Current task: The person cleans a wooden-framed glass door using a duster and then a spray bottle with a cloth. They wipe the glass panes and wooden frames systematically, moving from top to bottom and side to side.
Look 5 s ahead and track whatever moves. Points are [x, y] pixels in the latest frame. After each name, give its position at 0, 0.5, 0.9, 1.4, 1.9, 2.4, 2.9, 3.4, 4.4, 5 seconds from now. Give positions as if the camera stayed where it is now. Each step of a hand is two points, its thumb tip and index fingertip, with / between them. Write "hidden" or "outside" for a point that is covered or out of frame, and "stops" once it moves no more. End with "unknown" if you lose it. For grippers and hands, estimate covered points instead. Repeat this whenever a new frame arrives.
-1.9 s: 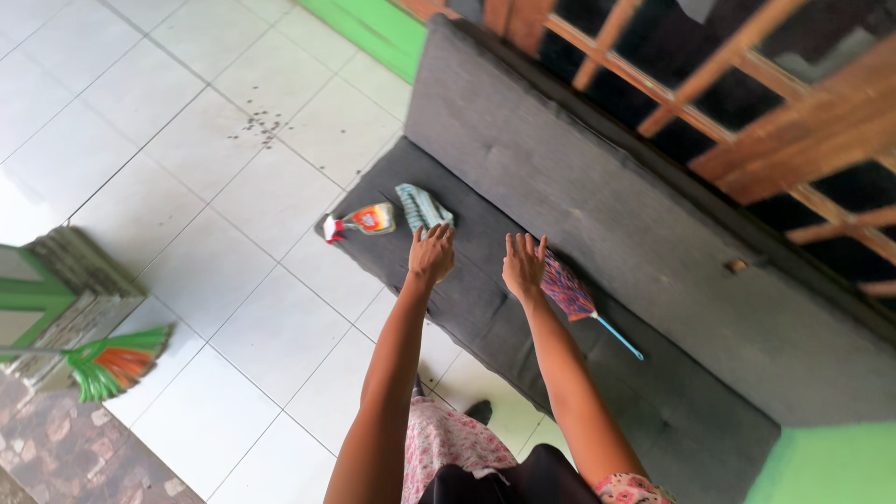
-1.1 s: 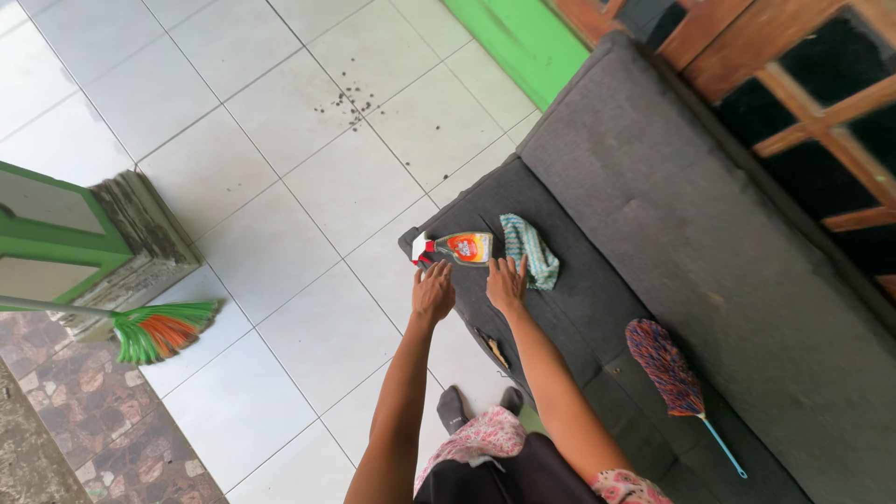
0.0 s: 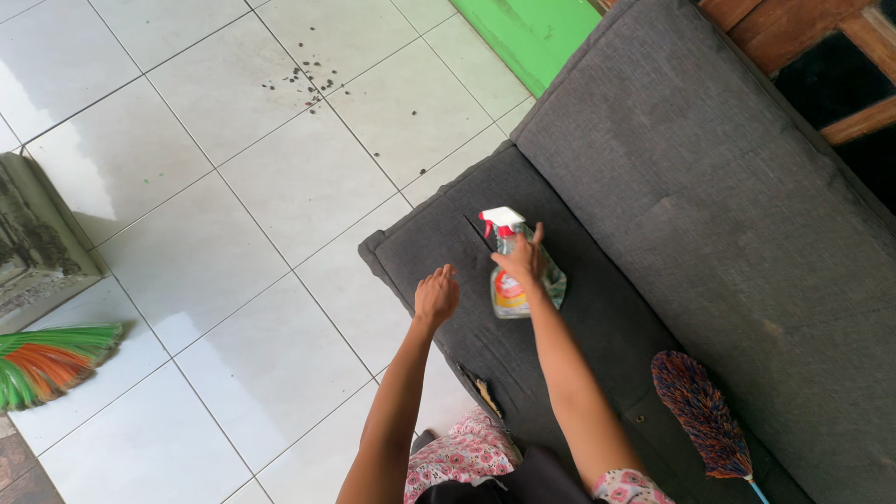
clear spray bottle with white and red trigger: [508, 266] [477, 289] [130, 240] hidden hidden hidden hidden hidden hidden hidden
blue and white striped cloth: [552, 280] [481, 224] [367, 133] outside outside outside outside outside hidden hidden
left hand: [452, 281]/[452, 272] [466, 262]/[454, 255] [333, 141]/[321, 130] outside outside outside unknown
right hand: [492, 253]/[515, 227] [460, 260]/[480, 231] [377, 214]/[372, 140] outside outside outside outside unknown

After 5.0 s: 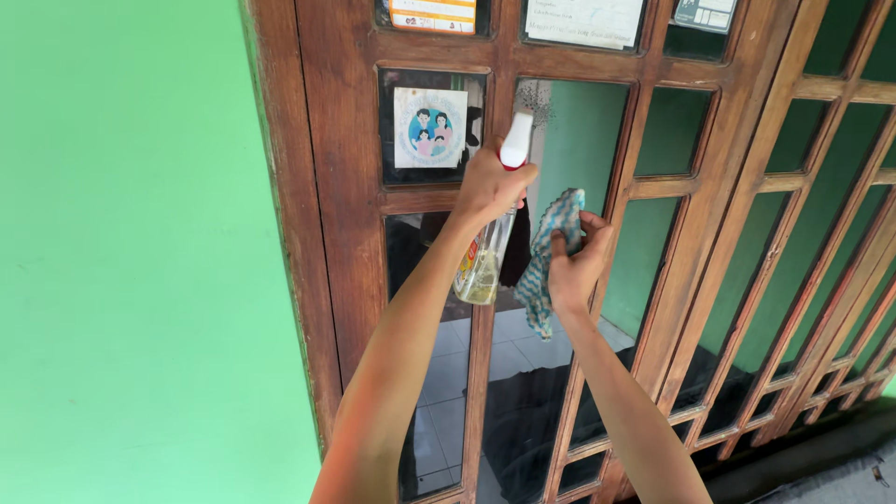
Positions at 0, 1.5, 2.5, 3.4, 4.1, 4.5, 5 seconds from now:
clear spray bottle with white and red trigger: [491, 217] [356, 204] [361, 203] [359, 210] [360, 229] [361, 218] [371, 220]
blue and white striped cloth: [549, 260] [473, 198] [455, 148] [413, 212] [436, 234] [428, 231] [481, 202]
left hand: [533, 168]/[518, 161] [372, 151]/[378, 141] [372, 155]/[384, 138] [370, 164]/[379, 148] [381, 181]/[387, 170] [375, 170]/[381, 163] [388, 177]/[390, 168]
right hand: [556, 232]/[582, 215] [457, 152]/[481, 130] [420, 109]/[418, 69] [408, 175]/[383, 135] [433, 195]/[399, 177] [428, 202]/[394, 184] [452, 197]/[446, 163]

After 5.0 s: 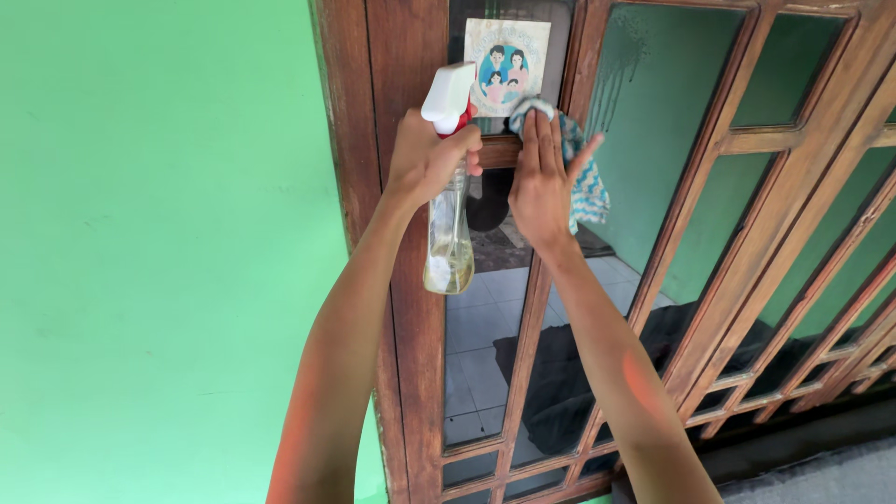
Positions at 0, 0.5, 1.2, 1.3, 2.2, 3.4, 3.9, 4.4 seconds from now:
clear spray bottle with white and red trigger: [449, 185] [454, 181] [497, 188] [499, 193] [531, 116] [623, 171] [615, 190] [564, 206]
blue and white striped cloth: [568, 168] [579, 141] [574, 184] [590, 157] [602, 33] [677, 95] [649, 206] [586, 252]
left hand: [475, 134]/[476, 123] [480, 134]/[481, 116] [528, 127]/[534, 99] [531, 133]/[537, 115] [568, 49]/[580, 28] [657, 113]/[661, 96] [646, 139]/[647, 126] [591, 157]/[592, 136]
right hand: [533, 160]/[533, 118] [554, 101]/[564, 42] [560, 173]/[576, 131] [584, 141]/[600, 98] [595, 18]/outside [668, 84]/[695, 45] [627, 206]/[650, 172] [559, 244]/[553, 223]

